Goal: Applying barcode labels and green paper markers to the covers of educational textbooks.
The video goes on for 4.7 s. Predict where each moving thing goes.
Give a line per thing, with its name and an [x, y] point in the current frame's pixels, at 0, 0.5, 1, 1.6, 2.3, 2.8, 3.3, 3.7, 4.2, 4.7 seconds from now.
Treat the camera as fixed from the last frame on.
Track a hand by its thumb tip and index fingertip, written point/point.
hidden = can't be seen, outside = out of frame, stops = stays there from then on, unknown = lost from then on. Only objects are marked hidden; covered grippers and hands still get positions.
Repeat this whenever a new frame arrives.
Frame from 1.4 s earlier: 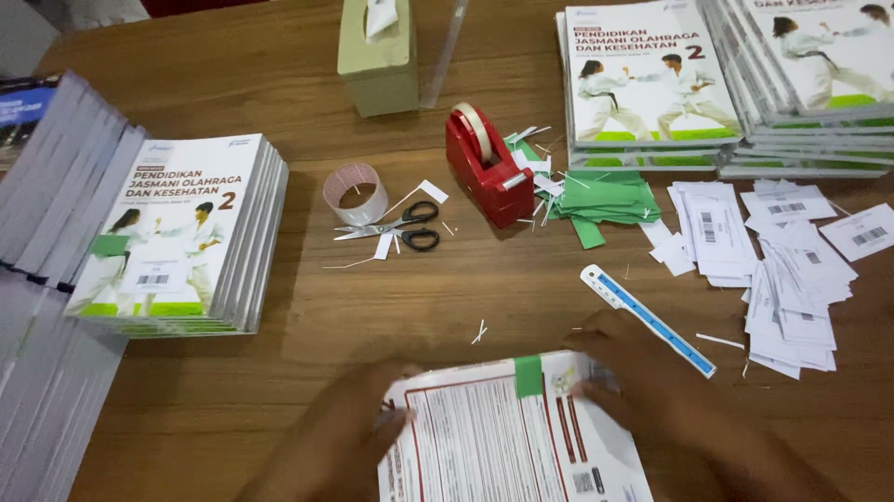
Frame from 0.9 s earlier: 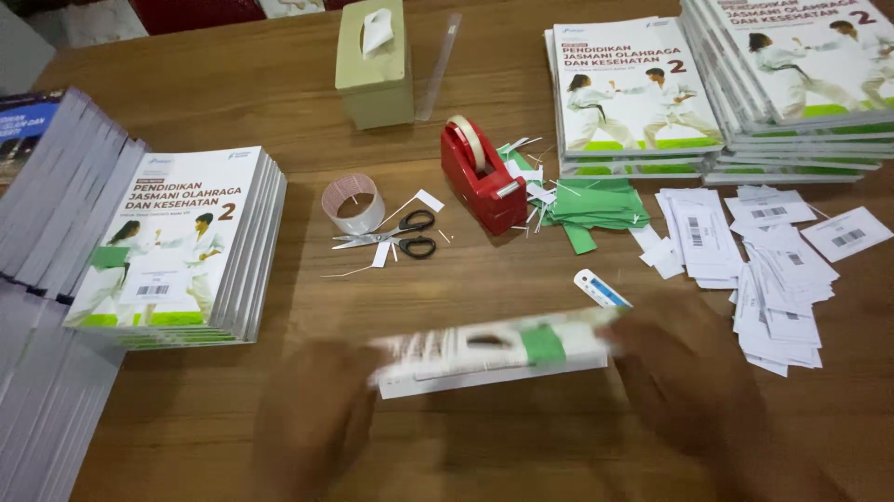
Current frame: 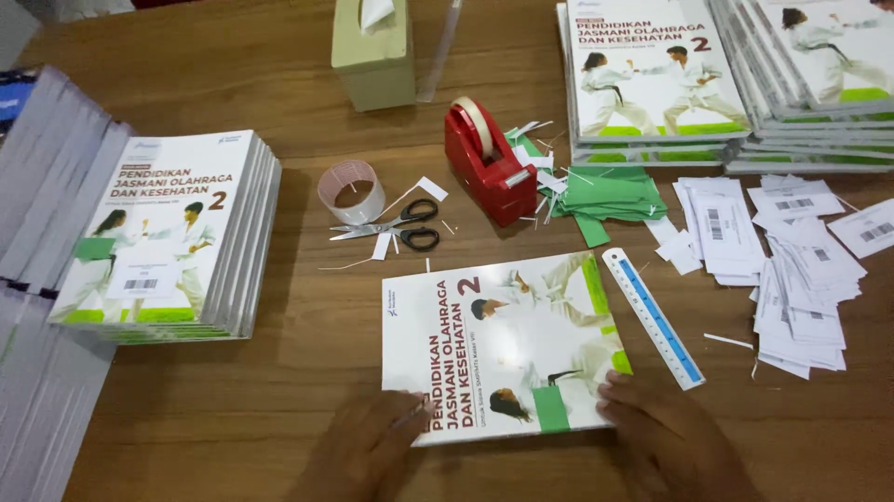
strip of clear adhesive tape: hidden hidden hidden hidden [519, 153] [543, 188] [543, 215] [549, 209] [543, 197] [537, 203]
left hand: [423, 455]/[428, 414] [443, 462]/[434, 399] [496, 193]/[446, 136] [518, 196]/[478, 148] [513, 192]/[492, 156] [510, 191]/[490, 157] [505, 177]/[506, 154] [487, 178]/[510, 134] [475, 126]/[481, 99] [480, 119]/[472, 96]
right hand: [611, 443]/[604, 414] [612, 443]/[612, 415] [587, 269]/[583, 250] [517, 158]/[519, 165] [536, 173]/[528, 171] [580, 223]/[560, 206] [571, 245]/[564, 232] [574, 241]/[565, 232] [574, 225]/[562, 216] [566, 233]/[556, 223]

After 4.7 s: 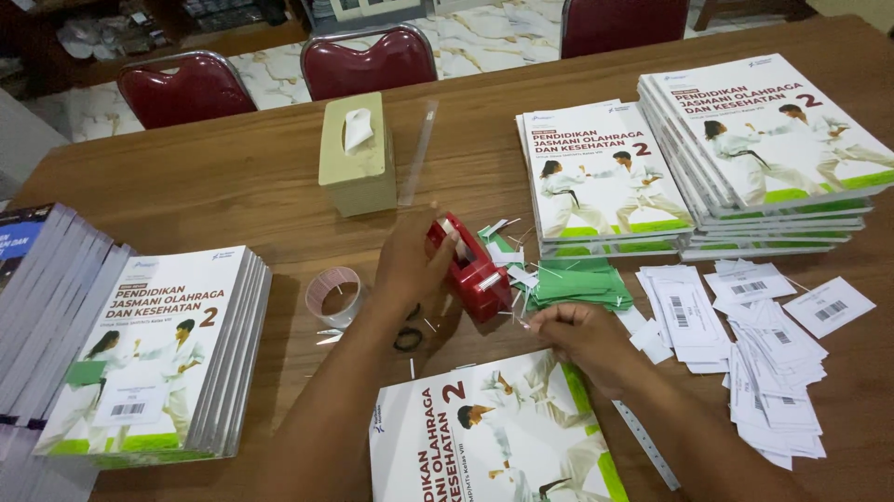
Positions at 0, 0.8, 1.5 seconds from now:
left hand: [452, 237]/[444, 216] [484, 269]/[448, 219] [491, 286]/[445, 214]

